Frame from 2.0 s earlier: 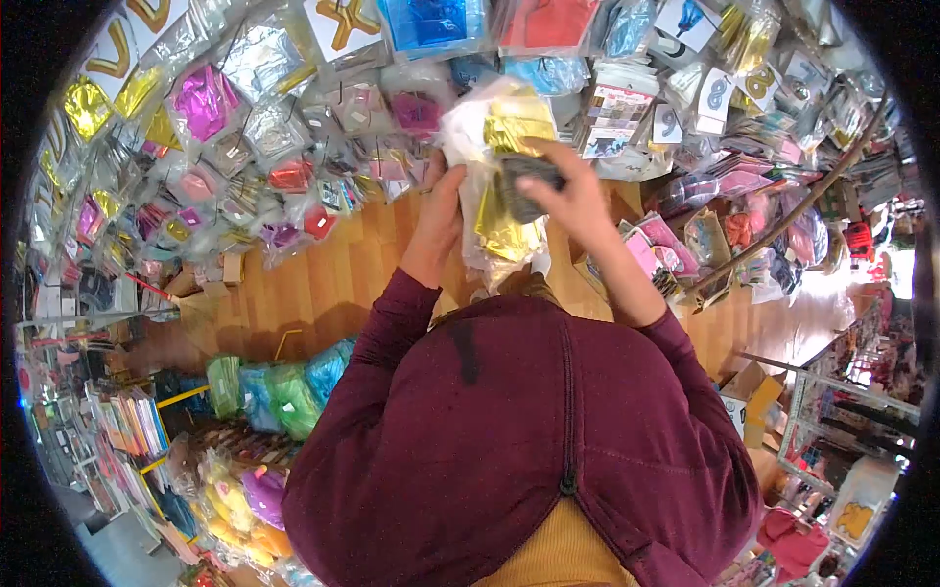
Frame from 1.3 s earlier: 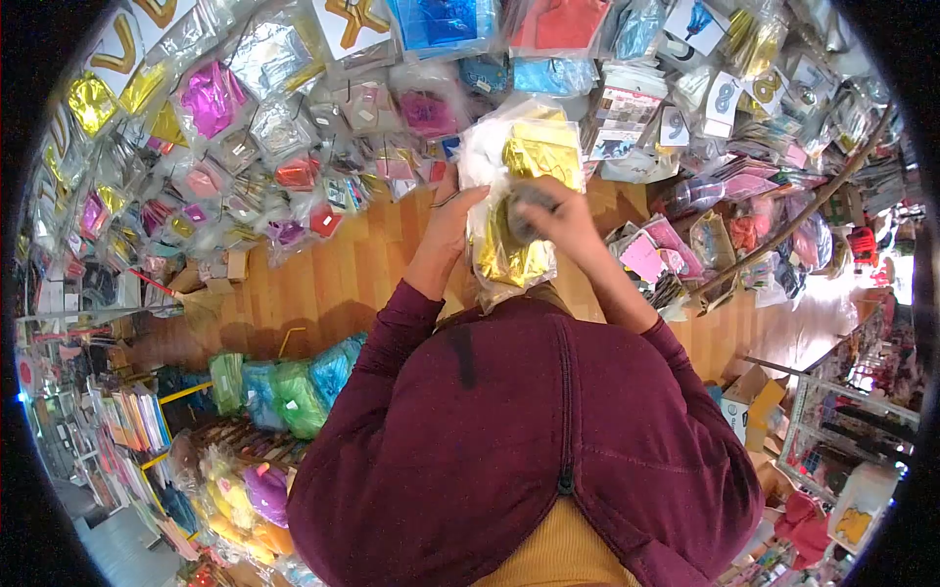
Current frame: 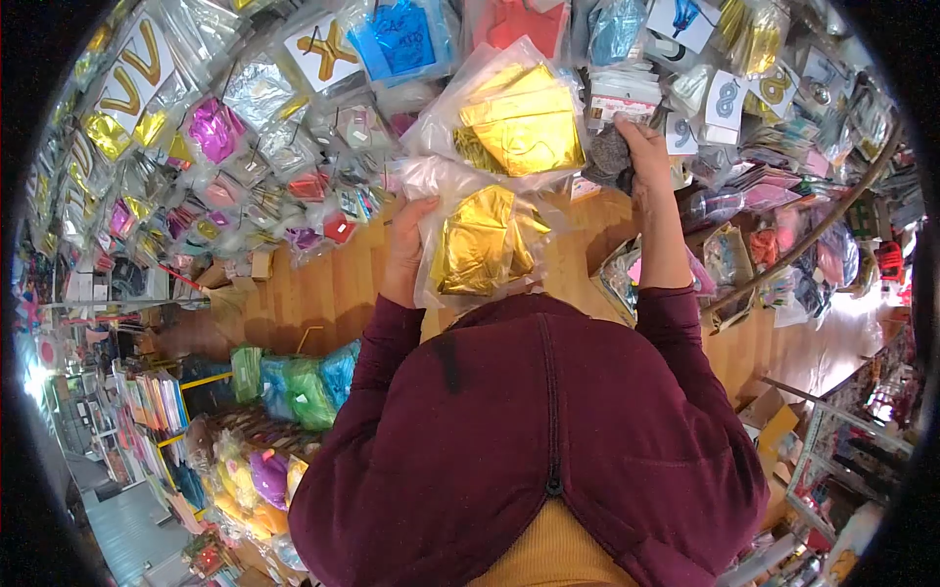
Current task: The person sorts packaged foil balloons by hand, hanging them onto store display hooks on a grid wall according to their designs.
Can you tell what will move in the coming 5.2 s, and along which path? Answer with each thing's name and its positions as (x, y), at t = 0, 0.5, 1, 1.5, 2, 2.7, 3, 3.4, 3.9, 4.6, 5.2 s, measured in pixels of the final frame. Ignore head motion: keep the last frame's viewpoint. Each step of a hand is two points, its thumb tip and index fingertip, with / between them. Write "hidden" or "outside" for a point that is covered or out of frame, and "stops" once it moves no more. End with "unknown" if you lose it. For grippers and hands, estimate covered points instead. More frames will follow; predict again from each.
bundle of packaged gold foil balloons: (492, 176) (500, 185) (472, 177) (476, 184) (466, 178) (471, 196) (474, 205) (481, 199) (485, 194) (473, 179) (493, 152)
dark gray cleaning cloth: (613, 154) (594, 131) (573, 140) (532, 118) (487, 221) (467, 146) (495, 131) (579, 155) (567, 183) (517, 233) (457, 163)
left hand: (432, 202)/(436, 180) (441, 214)/(440, 175) (426, 185)/(425, 159) (420, 169)/(448, 154) (407, 194)/(444, 176) (424, 197)/(454, 179) (426, 214)/(451, 199) (422, 216)/(448, 200) (422, 212)/(451, 196) (414, 193)/(449, 178) (433, 187)/(450, 168)
right hand: (618, 120)/(610, 120) (584, 115)/(587, 97) (567, 130)/(561, 115) (533, 90)/(514, 72) (491, 244)/(472, 226) (470, 175)/(455, 144) (507, 144)/(503, 126) (586, 144)/(577, 136) (557, 166)/(569, 172) (549, 253)/(528, 247) (481, 194)/(453, 182)

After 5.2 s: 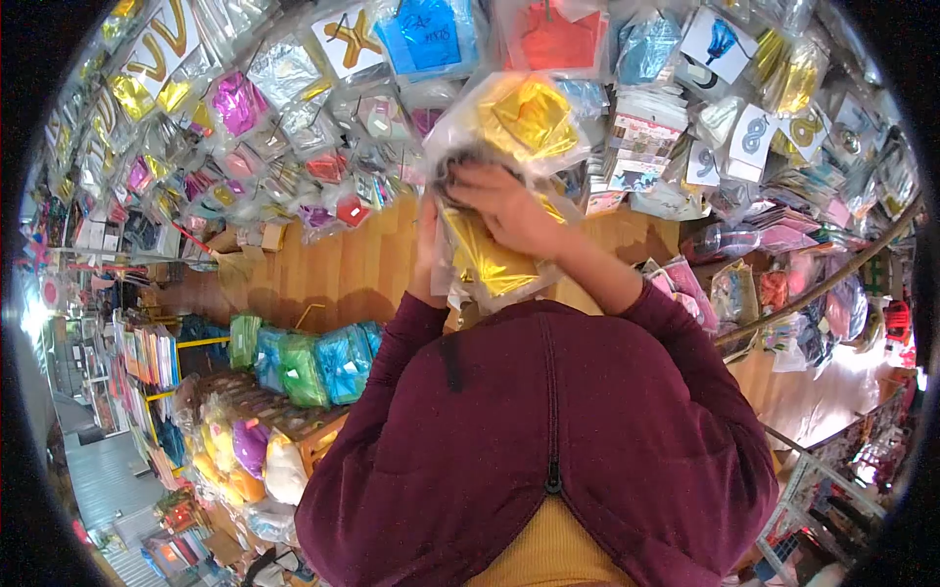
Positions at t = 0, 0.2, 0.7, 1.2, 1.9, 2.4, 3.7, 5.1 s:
bundle of packaged gold foil balloons: (502, 161) (479, 184) (484, 201) (486, 213) (494, 217) (498, 206) (483, 182) (485, 180)
dark gray cleaning cloth: (463, 169) (470, 225) (496, 131) (543, 139) (577, 119) hidden (536, 224) (512, 231)
left hand: (437, 189)/(457, 172) (422, 200)/(458, 190) (436, 204)/(460, 190) (441, 236)/(448, 215) (426, 229)/(444, 210) (437, 213)/(460, 201) (419, 177)/(469, 162) (424, 177)/(468, 163)
right hand: (483, 202)/(456, 188) (496, 259)/(470, 251) (488, 187)/(471, 152) (557, 141)/(553, 127) (564, 128)/(595, 133) (566, 122)/(575, 121) (544, 225)/(540, 214) (526, 246)/(517, 234)

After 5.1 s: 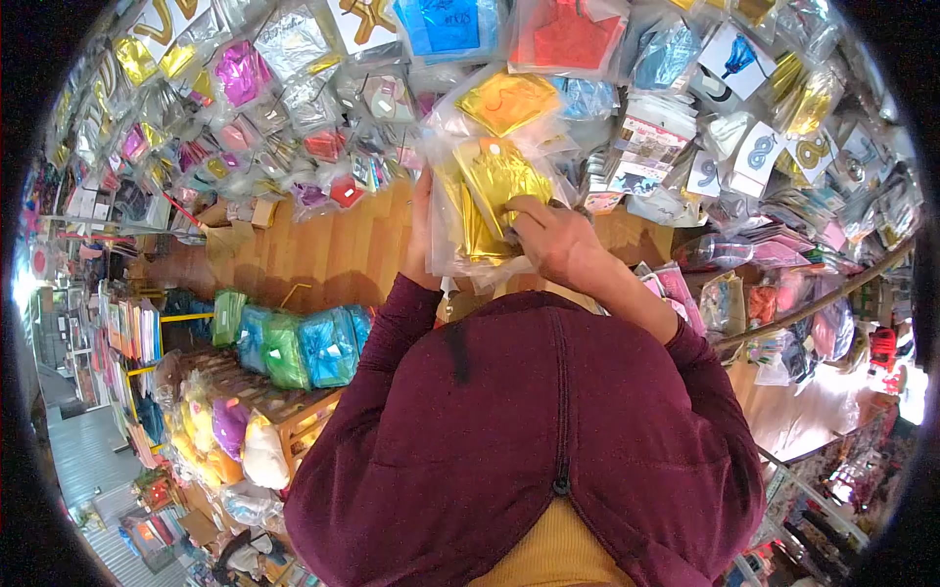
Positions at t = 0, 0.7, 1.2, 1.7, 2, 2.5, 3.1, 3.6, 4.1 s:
bundle of packaged gold foil balloons: (493, 169) (506, 194) (492, 176) (510, 188) (501, 196) (507, 184) (522, 165) (531, 191) (503, 220)
dark gray cleaning cloth: (517, 223) (495, 151) (505, 246) (571, 219) (553, 232) (564, 213) (523, 211) (512, 237) hidden
left hand: (431, 161)/(477, 151) (457, 169)/(487, 163) (435, 167)/(472, 161) (438, 182)/(458, 168) (455, 194)/(452, 170) (463, 182)/(457, 157) (478, 184)/(485, 145) (472, 166)/(486, 156) (484, 218)/(480, 224)
right hand: (530, 240)/(523, 226) (490, 137)/(491, 116) (515, 271)/(493, 258) (593, 189)/(573, 191) (558, 195)/(542, 194) (569, 176)/(563, 171) (496, 229)/(508, 171) (513, 250)/(503, 213) (491, 284)/(486, 263)

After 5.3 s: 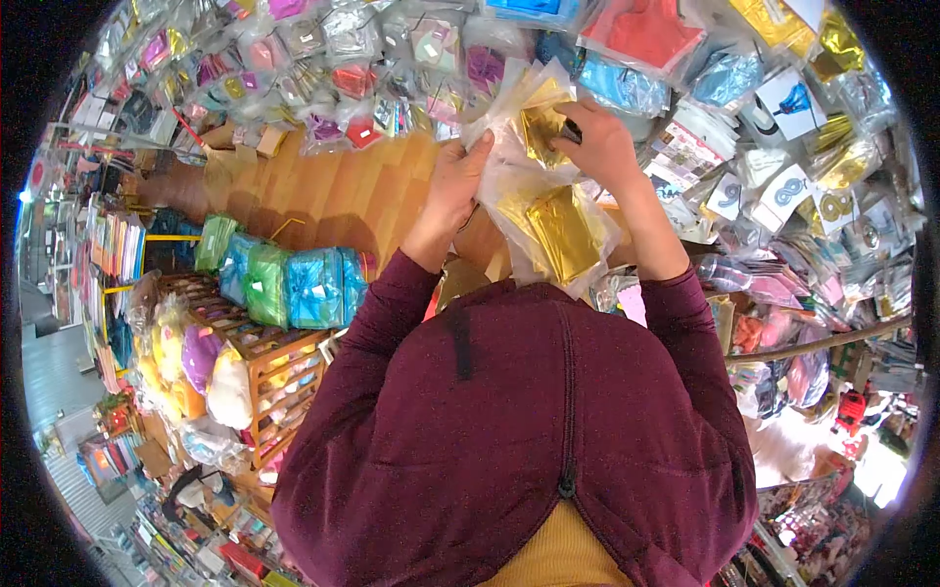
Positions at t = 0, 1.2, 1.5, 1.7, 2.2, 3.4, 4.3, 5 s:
bundle of packaged gold foil balloons: (540, 188) (545, 155) (547, 156) (554, 156) (565, 156) (559, 157) (482, 110) (490, 111)
dark gray cleaning cloth: (568, 135) (574, 180) (573, 194) (542, 230) (537, 234) (549, 86) (562, 31) (504, 71)
left hand: (491, 138)/(500, 136) (528, 156)/(520, 143) (531, 157)/(518, 148) (528, 148)/(513, 142) (530, 152)/(521, 132) (530, 117)/(527, 92) (440, 75)/(446, 60) (472, 87)/(477, 72)
right hand: (562, 141)/(561, 108) (569, 186)/(576, 174) (563, 198)/(567, 184) (532, 205)/(538, 194) (527, 209)/(528, 197) (560, 113)/(561, 78) (571, 38)/(574, 4) (522, 98)/(511, 69)

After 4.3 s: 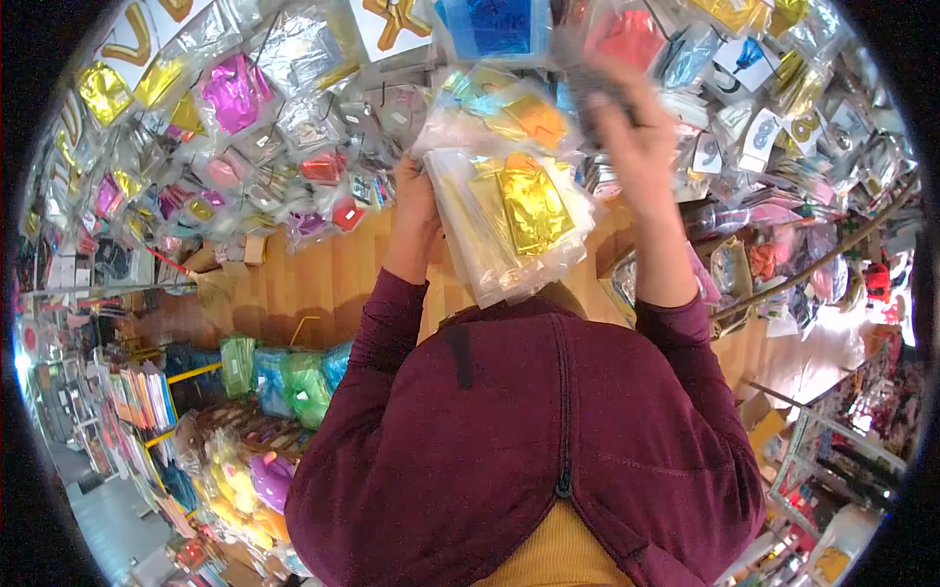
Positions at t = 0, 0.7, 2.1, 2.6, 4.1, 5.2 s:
bundle of packaged gold foil balloons: (502, 179) (509, 177) (520, 172) (462, 174) (470, 156) hidden
dark gray cleaning cloth: (587, 97) (512, 134) (488, 249) (594, 172) (589, 199) (517, 166)
left hand: (447, 154)/(448, 137) (483, 158)/(481, 140) (477, 185)/(453, 158) (420, 178)/(426, 153) (389, 119)/(411, 100) unknown
right hand: (596, 103)/(592, 66) (537, 157)/(520, 131) (498, 207)/(499, 186) (614, 157)/(603, 135) (595, 196)/(587, 186) (537, 174)/(533, 145)

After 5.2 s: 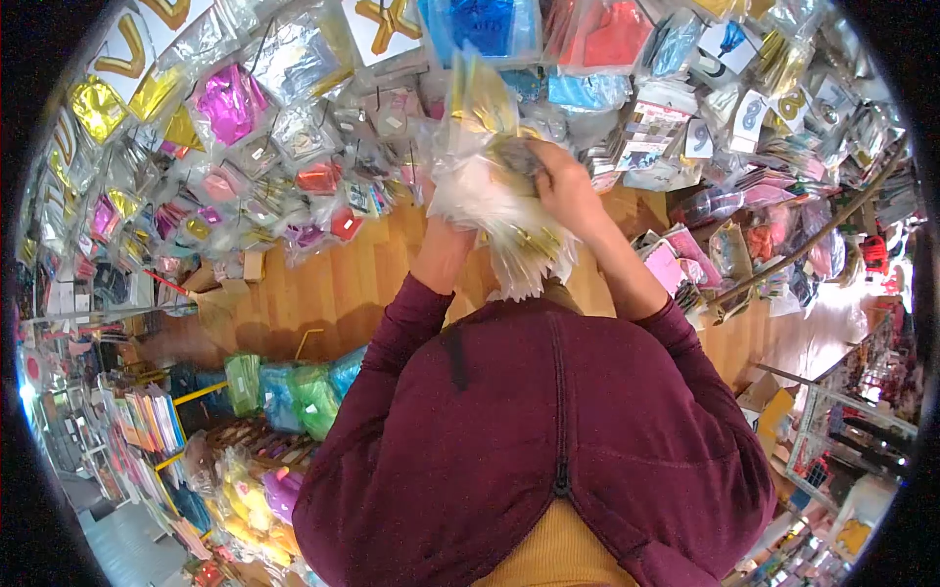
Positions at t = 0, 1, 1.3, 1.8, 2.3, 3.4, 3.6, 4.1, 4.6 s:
dark gray cleaning cloth: (519, 158) (614, 112) (516, 130) (630, 174) (575, 237) (523, 202) (570, 200) (618, 222) (615, 259)
right hand: (538, 166)/(532, 138) (618, 126)/(618, 103) (537, 149)/(528, 123) (637, 178)/(623, 162) (597, 238)/(576, 205) (539, 205)/(531, 184) (575, 205)/(566, 183) (621, 224)/(614, 217) (613, 252)/(598, 223)

